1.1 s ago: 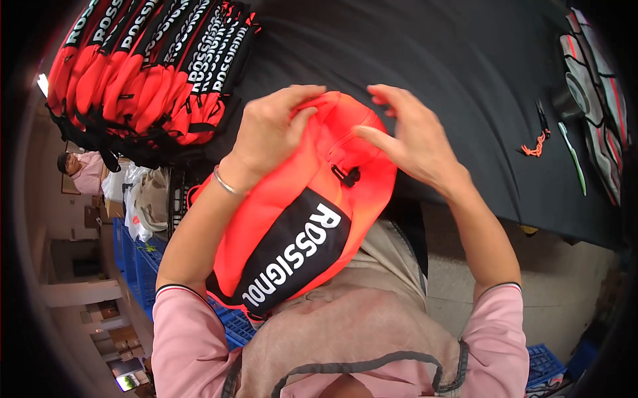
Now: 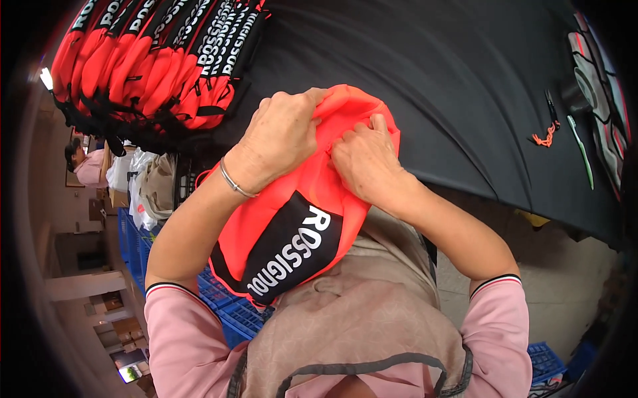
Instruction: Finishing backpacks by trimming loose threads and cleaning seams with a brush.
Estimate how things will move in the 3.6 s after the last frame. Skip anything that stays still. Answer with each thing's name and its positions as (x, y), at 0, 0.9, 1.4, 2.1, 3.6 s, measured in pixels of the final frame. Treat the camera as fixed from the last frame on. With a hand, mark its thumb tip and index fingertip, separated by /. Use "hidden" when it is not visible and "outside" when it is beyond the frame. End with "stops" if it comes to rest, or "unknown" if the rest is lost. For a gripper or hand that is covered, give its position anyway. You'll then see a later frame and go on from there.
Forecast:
left hand: (310, 117)/(323, 93) (351, 139)/(338, 107) (357, 116)/(342, 99) (333, 133)/(326, 97) (274, 159)/(234, 158)
right hand: (338, 164)/(349, 161) (338, 192)/(346, 191) (342, 219)/(334, 207) (333, 196)/(328, 184) (413, 246)/(422, 252)

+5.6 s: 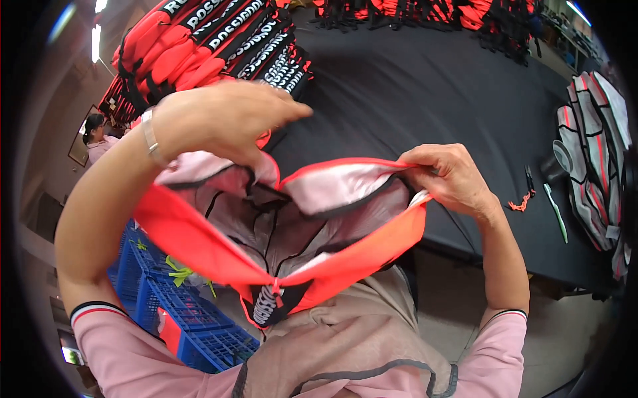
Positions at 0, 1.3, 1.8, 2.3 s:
neon red Rossignol backpack: (284, 229) (303, 211) (276, 215) (278, 216)
left hand: (263, 165)/(289, 121) (328, 233)/(325, 189) (334, 223)/(344, 190) (334, 201)/(339, 208)
right hand: (416, 174)/(410, 166) (381, 173)/(382, 170) (344, 139)/(380, 153) (327, 147)/(341, 156)

